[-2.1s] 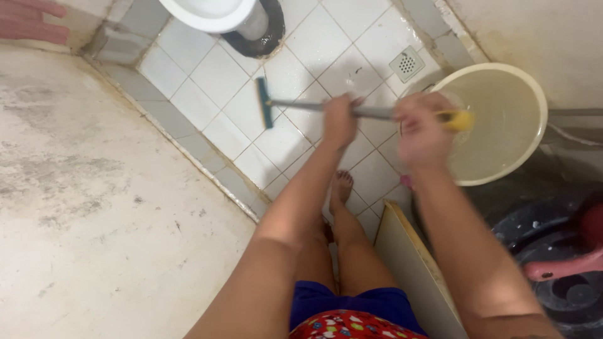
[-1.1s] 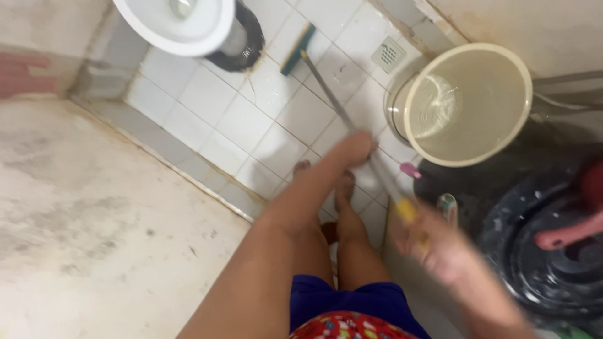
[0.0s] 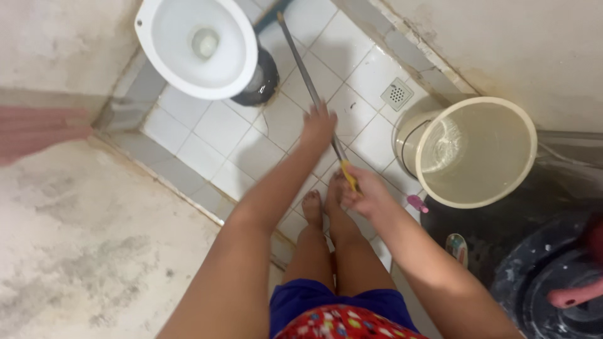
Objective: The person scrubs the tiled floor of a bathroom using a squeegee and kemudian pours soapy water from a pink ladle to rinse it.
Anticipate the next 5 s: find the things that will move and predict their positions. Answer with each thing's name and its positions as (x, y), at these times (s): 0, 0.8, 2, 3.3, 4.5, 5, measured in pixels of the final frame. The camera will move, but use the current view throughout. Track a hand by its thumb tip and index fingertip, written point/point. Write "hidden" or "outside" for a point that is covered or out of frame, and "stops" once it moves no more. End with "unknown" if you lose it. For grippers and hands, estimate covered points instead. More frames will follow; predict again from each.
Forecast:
squeegee with metal pole and yellow grip: (316, 102) (332, 123) (331, 120) (325, 126) (277, 119) (266, 119)
left hand: (328, 124)/(329, 112) (351, 153)/(344, 143) (342, 163)/(340, 155) (318, 174)/(322, 157) (245, 148)/(252, 150) (240, 148)/(243, 149)
right hand: (349, 167)/(344, 174) (367, 200)/(363, 199) (349, 207)/(344, 210) (319, 207)/(305, 210) (207, 189)/(197, 186) (200, 181)/(185, 178)

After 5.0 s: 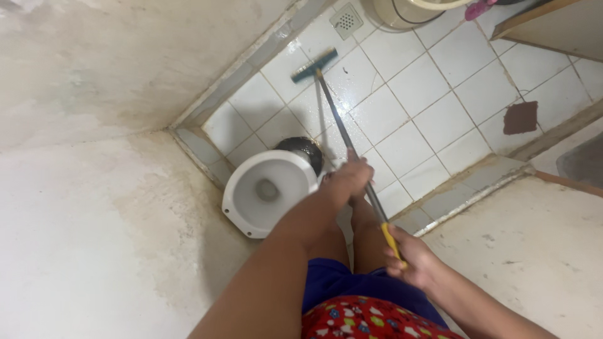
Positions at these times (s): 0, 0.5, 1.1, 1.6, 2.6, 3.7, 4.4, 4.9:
squeegee with metal pole and yellow grip: (353, 158) (397, 195) (385, 182) (385, 183) (354, 157) (389, 169) (401, 165) (375, 174)
left hand: (370, 188)/(370, 186) (410, 225)/(414, 217) (401, 200)/(402, 194) (396, 199)/(394, 192) (381, 170)/(378, 164) (398, 200)/(397, 192) (399, 176)/(399, 176) (381, 193)/(382, 188)
right hand: (396, 231)/(391, 242) (448, 279)/(433, 289) (429, 259)/(419, 272) (422, 251)/(416, 265) (432, 208)/(424, 208) (429, 251)/(420, 258) (436, 239)/(427, 246) (414, 253)/(404, 257)

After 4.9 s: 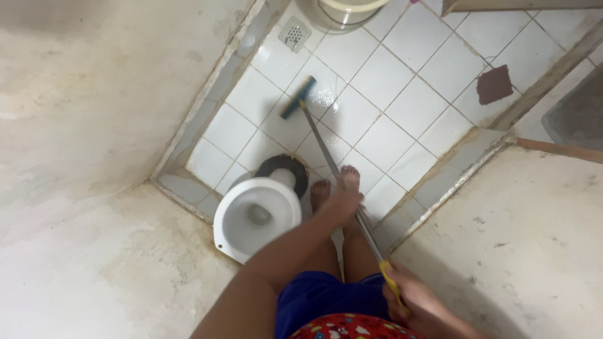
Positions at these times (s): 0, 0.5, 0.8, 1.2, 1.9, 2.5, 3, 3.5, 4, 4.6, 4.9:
squeegee with metal pole and yellow grip: (343, 186) (342, 175) (359, 172) (367, 185) (401, 153) (396, 138) (335, 150) (316, 185) (354, 146) (366, 88) (391, 63)
left hand: (357, 201)/(358, 195) (360, 187)/(357, 180) (377, 193)/(375, 192) (382, 203)/(379, 198) (400, 175)/(400, 173) (382, 162)/(385, 162) (319, 168)/(323, 170) (302, 199)/(300, 198) (333, 161)/(335, 160) (324, 110)/(360, 98) (370, 90)/(388, 75)
right hand: (387, 264)/(379, 270) (394, 242)/(390, 251) (409, 254)/(404, 262) (404, 267)/(398, 278) (432, 240)/(425, 245) (398, 221)/(389, 222) (302, 220)/(291, 217) (268, 248)/(254, 248) (302, 200)/(293, 195) (332, 114)/(318, 113) (364, 88)/(356, 87)

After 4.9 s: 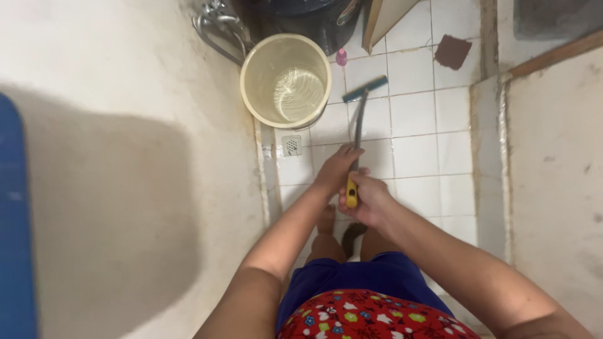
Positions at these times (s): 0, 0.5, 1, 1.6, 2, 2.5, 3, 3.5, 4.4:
squeegee with metal pole and yellow grip: (357, 146) (389, 147) (358, 114) (326, 152) (330, 145) (324, 136) (334, 141) (318, 131) (313, 80)
round green plastic soap dish: hidden hidden (6, 275) (6, 275) (71, 232) (144, 184) (209, 141) (301, 65) (375, 26)
left hand: (360, 167)/(362, 150) (400, 179)/(401, 169) (362, 130)/(360, 113) (337, 152)/(331, 143) (335, 151)/(331, 143) (326, 134)/(321, 122) (316, 126)/(303, 107) (326, 137)/(314, 123) (259, 69)/(306, 70)
right hand: (355, 174)/(350, 177) (408, 192)/(401, 190) (357, 165)/(353, 147) (209, 205)/(193, 162) unknown

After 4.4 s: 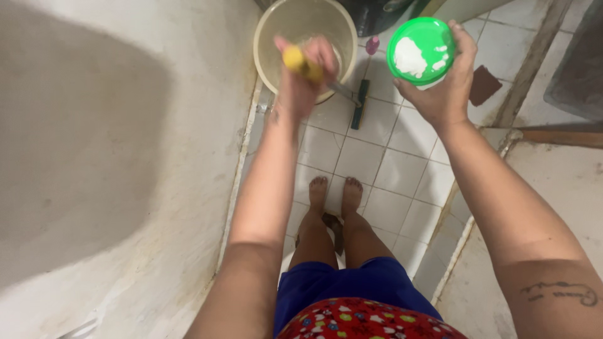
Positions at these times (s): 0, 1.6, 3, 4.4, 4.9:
squeegee with metal pole and yellow grip: (330, 82) (296, 55) (355, 83) (363, 102) (336, 69)
round green plastic soap dish: (421, 51) (309, 14) (419, 64) (410, 36) outside
pink plastic ladle: hidden hidden (428, 54) (416, 38) (406, 3)
left hand: (274, 46)/(327, 66) (292, 21)/(291, 16) (370, 58)/(366, 60) (387, 82)/(373, 79) (307, 16)/(340, 29)
right hand: (398, 78)/(457, 32) outside (411, 141)/(422, 140) (391, 115)/(401, 106) (383, 54)/(395, 48)

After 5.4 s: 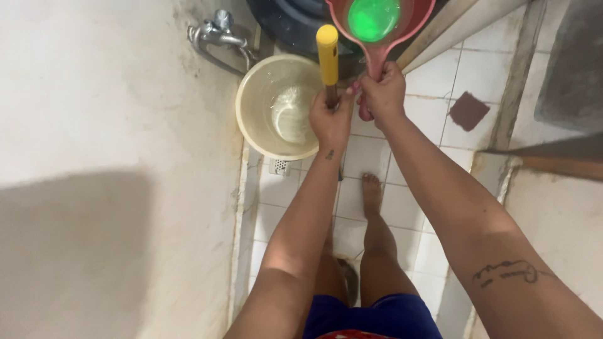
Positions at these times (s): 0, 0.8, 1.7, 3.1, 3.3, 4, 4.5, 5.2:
squeegee with metal pole and yellow grip: (333, 104) (345, 74) (349, 69) (335, 72) stops
round green plastic soap dish: (373, 17) outside outside hidden hidden hidden hidden hidden
pink plastic ladle: (380, 21) outside outside outside outside outside outside outside
left hand: (350, 90)/(342, 91) (368, 63)/(347, 76) (369, 59)/(347, 73) (355, 58)/(338, 74) (354, 59)/(339, 72) (353, 58)/(338, 69) (354, 60)/(339, 73) (355, 58)/(343, 70)
right hand: (362, 75)/(369, 67) (378, 9)/outside outside outside (368, 11)/outside outside outside (369, 9)/(370, 2)

